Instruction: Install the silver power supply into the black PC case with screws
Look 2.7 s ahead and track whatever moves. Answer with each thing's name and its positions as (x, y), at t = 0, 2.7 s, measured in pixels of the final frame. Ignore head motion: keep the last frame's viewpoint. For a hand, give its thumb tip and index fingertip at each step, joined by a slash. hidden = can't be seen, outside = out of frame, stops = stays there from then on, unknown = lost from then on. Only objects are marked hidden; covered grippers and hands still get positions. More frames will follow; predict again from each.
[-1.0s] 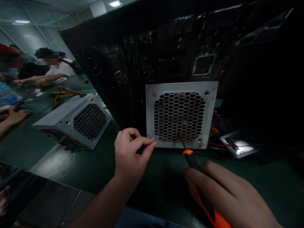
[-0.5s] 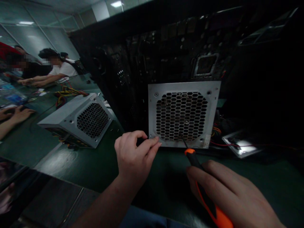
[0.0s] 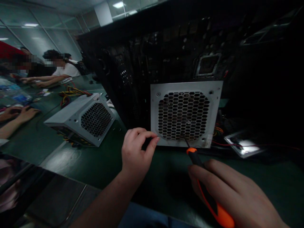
orange and black screwdriver: (204, 178) outside
left hand: (154, 136)/(154, 137) (156, 139)/(147, 123)
right hand: (203, 182)/(188, 170) outside

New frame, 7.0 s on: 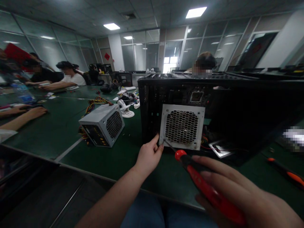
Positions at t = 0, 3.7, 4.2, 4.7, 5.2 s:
red and black screwdriver: hidden (208, 169) (208, 167) (208, 165) (208, 163)

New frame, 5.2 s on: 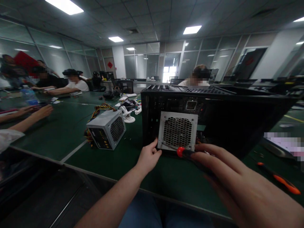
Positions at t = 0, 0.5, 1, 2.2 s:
red and black screwdriver: (197, 159) (197, 162) (200, 161) (193, 168)
right hand: (210, 172)/(190, 154) (201, 166)/(193, 153) (198, 154)/(210, 162) (194, 176)/(183, 161)

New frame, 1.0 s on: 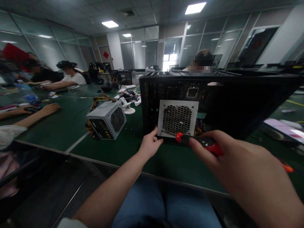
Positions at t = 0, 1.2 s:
red and black screwdriver: (199, 143) (193, 150)
right hand: (198, 136)/(209, 144) (193, 157)/(182, 145)

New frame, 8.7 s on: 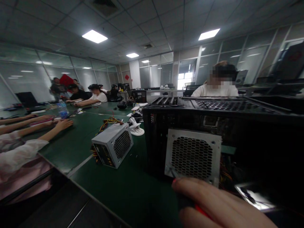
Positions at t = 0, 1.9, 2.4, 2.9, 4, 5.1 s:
red and black screwdriver: hidden hidden (192, 221) outside (160, 207) outside

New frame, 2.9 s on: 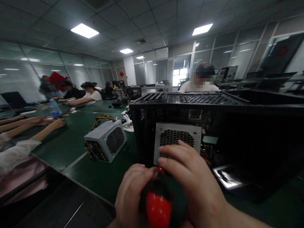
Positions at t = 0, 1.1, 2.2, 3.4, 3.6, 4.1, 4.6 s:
red and black screwdriver: (159, 193) (142, 186) (143, 212) outside (148, 225) (121, 184) (139, 215)
right hand: (180, 210)/(160, 160) (189, 149)/(194, 135) stops

